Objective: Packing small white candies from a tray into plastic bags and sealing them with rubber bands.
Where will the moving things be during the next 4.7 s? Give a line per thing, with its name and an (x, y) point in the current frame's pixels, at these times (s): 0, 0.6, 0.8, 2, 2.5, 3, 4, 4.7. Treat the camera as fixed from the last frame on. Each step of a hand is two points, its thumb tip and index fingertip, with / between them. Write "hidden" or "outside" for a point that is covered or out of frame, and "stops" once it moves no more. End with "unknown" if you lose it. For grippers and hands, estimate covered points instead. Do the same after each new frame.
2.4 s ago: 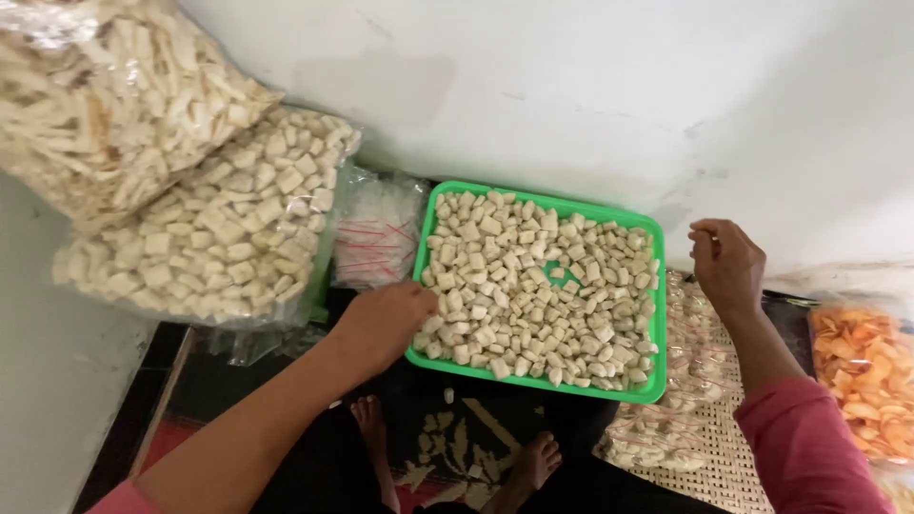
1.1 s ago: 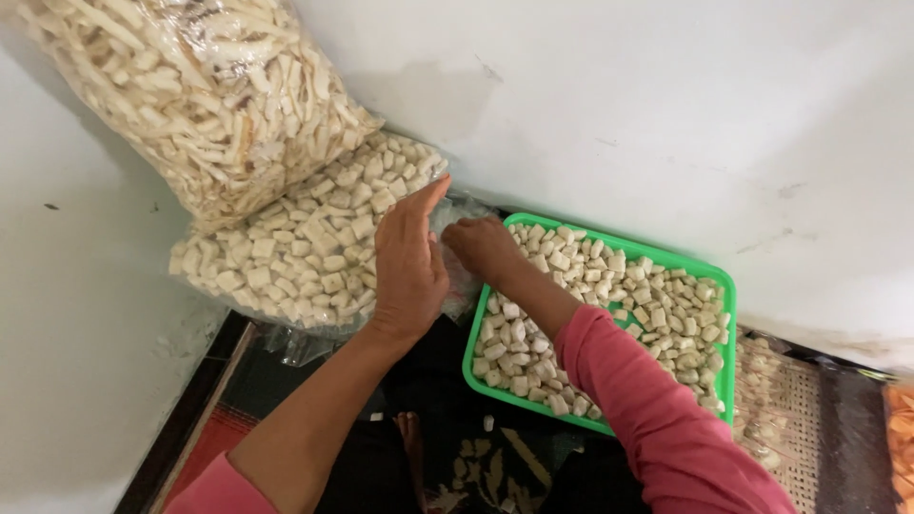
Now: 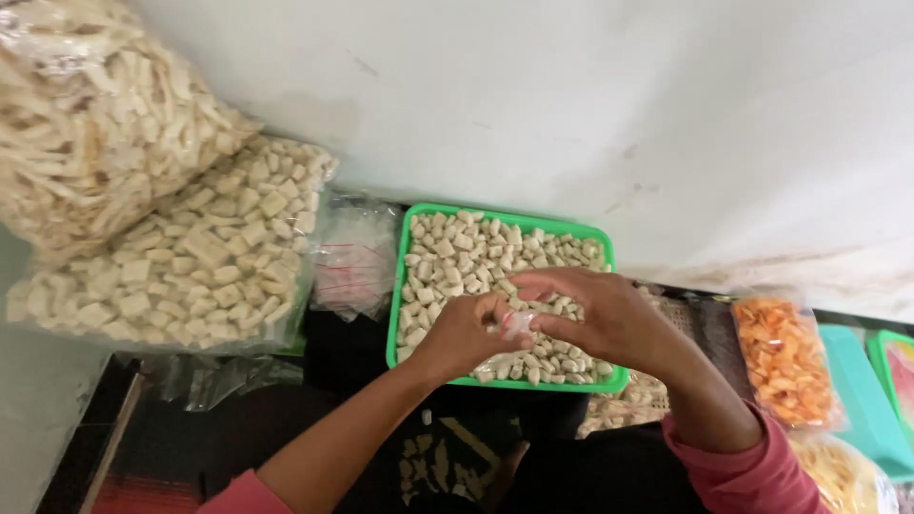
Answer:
small clear zip bag with red stripe: (514, 327) (503, 319) (509, 326) (503, 324) (499, 323) (501, 320) (513, 272) (517, 274)
left hand: (526, 352)/(506, 338) (508, 324)/(489, 323) (522, 334)/(497, 329) (508, 341)/(489, 337) (512, 336)/(514, 317) (509, 333)/(489, 328) (492, 292)/(465, 243) (491, 288)/(484, 292)
right hand: (535, 321)/(514, 278) (518, 340)/(509, 313) (522, 322)/(506, 302) (529, 317)/(517, 312) (523, 315)/(514, 307) (524, 316)/(506, 310) (537, 295)/(531, 289) (544, 301)/(540, 300)

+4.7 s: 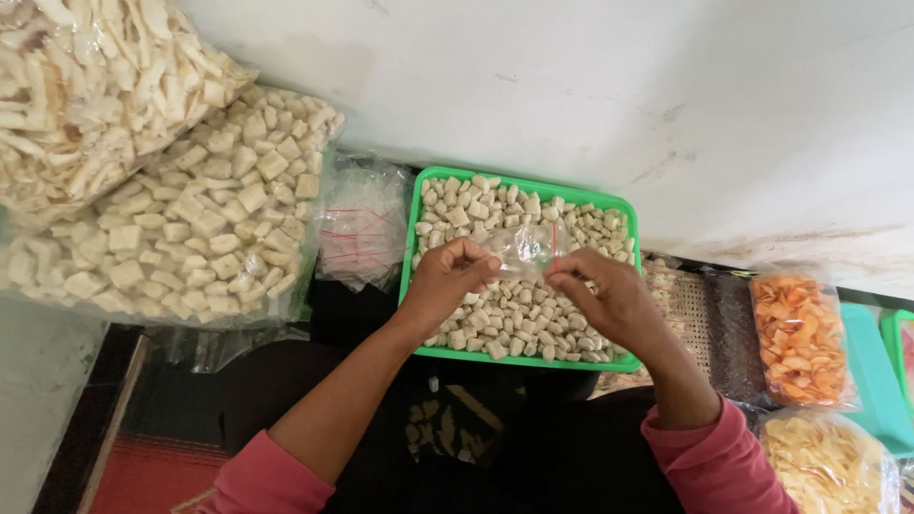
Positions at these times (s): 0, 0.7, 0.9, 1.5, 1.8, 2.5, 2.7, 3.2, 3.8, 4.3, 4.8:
small clear zip bag with red stripe: (526, 248) (535, 282) (520, 284) (476, 214) (477, 216) (491, 246) (498, 254) (511, 263) (520, 279) (514, 274) (511, 257)
small white candy: hidden hidden hidden hidden hidden hidden (556, 237) (579, 232) hidden hidden hidden
left hand: (498, 263)/(489, 267) (513, 274)/(526, 262) (502, 274)/(504, 267) (457, 216)/(450, 215) (456, 220)/(449, 220) (476, 241)/(467, 247) (478, 244)/(473, 257) (485, 254)/(486, 265) (509, 261)/(503, 267) (510, 263)/(503, 264) (502, 244)/(490, 255)
right hand: (554, 279)/(549, 277) (556, 276)/(554, 275) (547, 284)/(540, 279) (439, 372)/(419, 339) (476, 313)/(448, 290) (545, 256)/(541, 247) (560, 248)/(553, 225) (607, 217)/(576, 210) (535, 266)/(532, 260) (533, 284)/(529, 272) (580, 294)/(572, 282)

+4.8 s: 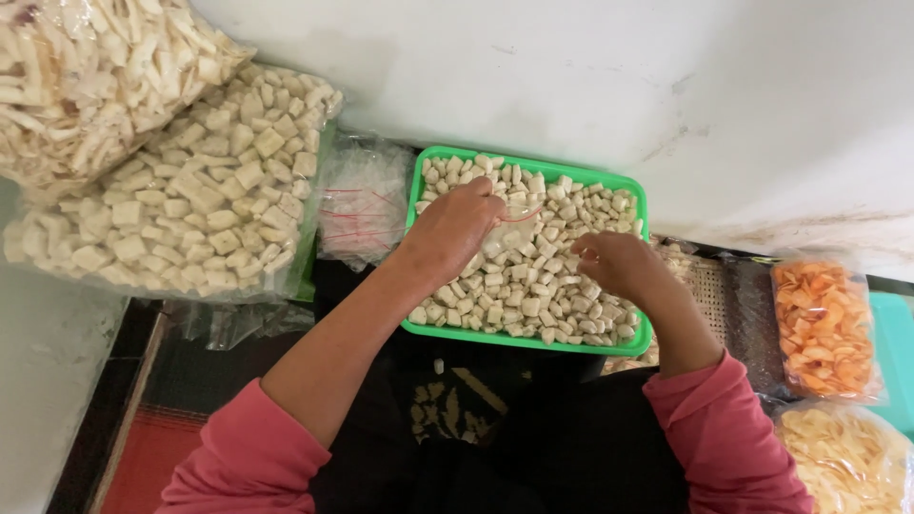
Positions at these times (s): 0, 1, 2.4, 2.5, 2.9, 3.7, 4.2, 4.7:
small clear zip bag with red stripe: (513, 228) (515, 249) (512, 230) (512, 230) (512, 238) (521, 244) (516, 253) (518, 236)
left hand: (503, 216)/(491, 227) (502, 236)/(501, 240) (485, 214)/(493, 226) (487, 214)/(491, 228) (481, 220)/(492, 225) (496, 226)/(498, 232) (514, 241)/(510, 237) (500, 221)/(495, 223)
right hand: (585, 268)/(578, 257) (543, 235)/(537, 224) (546, 271)/(538, 256) (544, 269)/(538, 257) (547, 252)/(543, 244) (556, 227)/(534, 216) (549, 267)/(510, 252) (557, 277)/(542, 263)

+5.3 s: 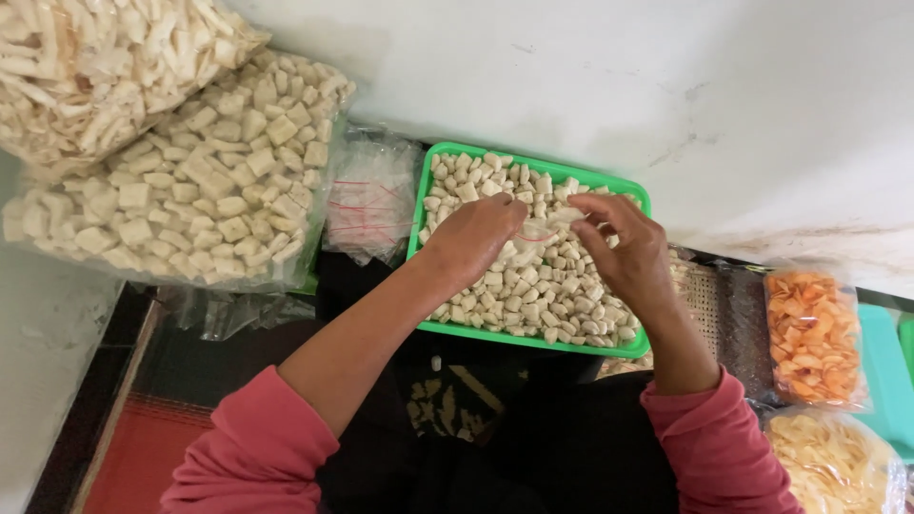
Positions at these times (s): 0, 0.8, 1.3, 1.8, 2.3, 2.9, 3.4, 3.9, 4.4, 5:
left hand: (504, 226)/(508, 230) (503, 228)/(509, 229) (489, 219)/(503, 223) (497, 223)/(503, 226) (504, 233)/(510, 231) (504, 234)/(509, 234) (493, 218)/(498, 224) (487, 214)/(499, 223) (494, 225)/(502, 229) (508, 236)/(511, 233)
right hand: (572, 223)/(571, 199) (586, 214)/(555, 210) (546, 262)/(546, 244) (562, 223)/(562, 209) (541, 231)/(533, 227) (543, 255)/(527, 240) (581, 227)/(569, 209) (574, 267)/(566, 253) (560, 224)/(569, 209) (538, 241)/(533, 233)

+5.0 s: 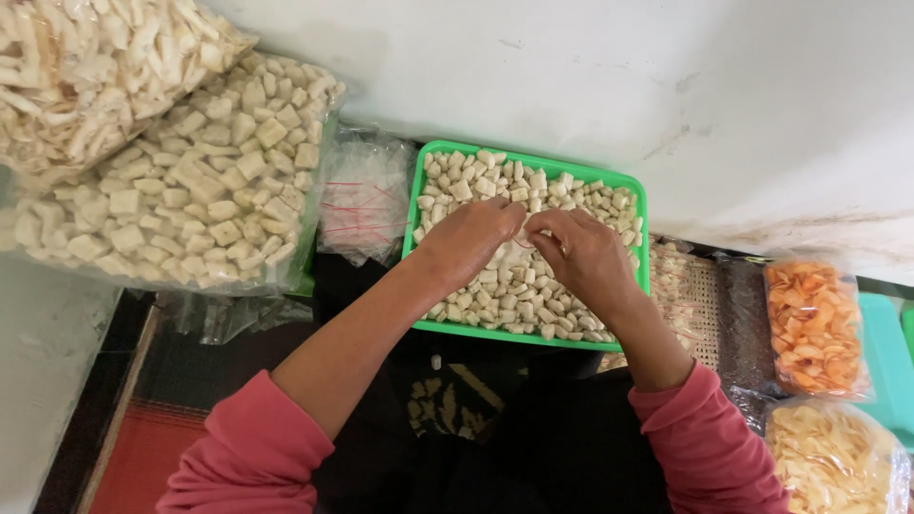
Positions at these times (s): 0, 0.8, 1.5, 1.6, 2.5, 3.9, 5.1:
small white candy: hidden hidden (554, 209) (531, 221) hidden hidden hidden
left hand: (504, 233)/(507, 230) (482, 219)/(494, 218) (489, 221)/(506, 224) (490, 223)/(502, 225) (492, 218)/(497, 218) (491, 228)/(494, 234) (488, 230)/(486, 229)
right hand: (533, 238)/(528, 230) (564, 235)/(551, 230) (557, 216)/(560, 202) (536, 226)/(541, 214) (575, 210)/(557, 202) (522, 243)/(518, 240) (563, 249)/(564, 241)

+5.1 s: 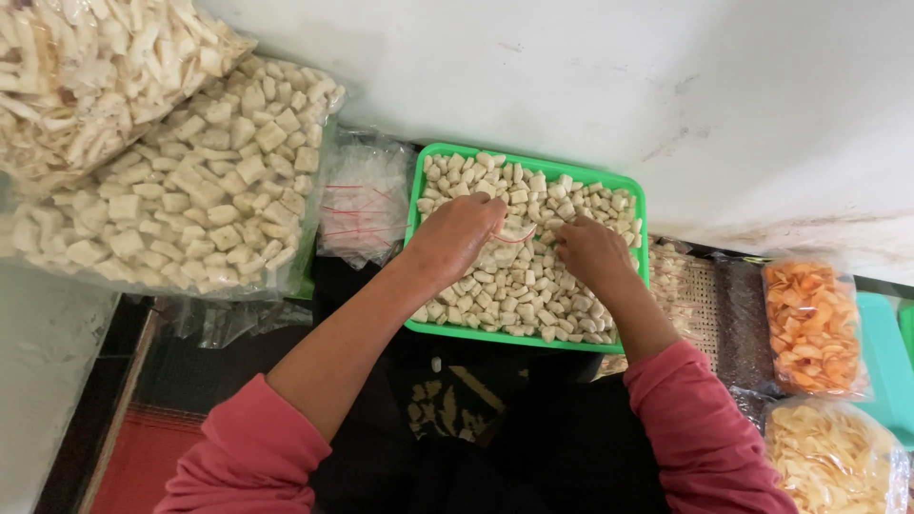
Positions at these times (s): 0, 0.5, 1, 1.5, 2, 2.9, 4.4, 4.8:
right hand: (560, 252)/(561, 245) (563, 250)/(560, 243) (523, 233)/(526, 223) (531, 240)/(522, 242) (581, 240)/(570, 236) (558, 253)/(552, 242) (514, 238)/(512, 241) (525, 258)/(508, 237)

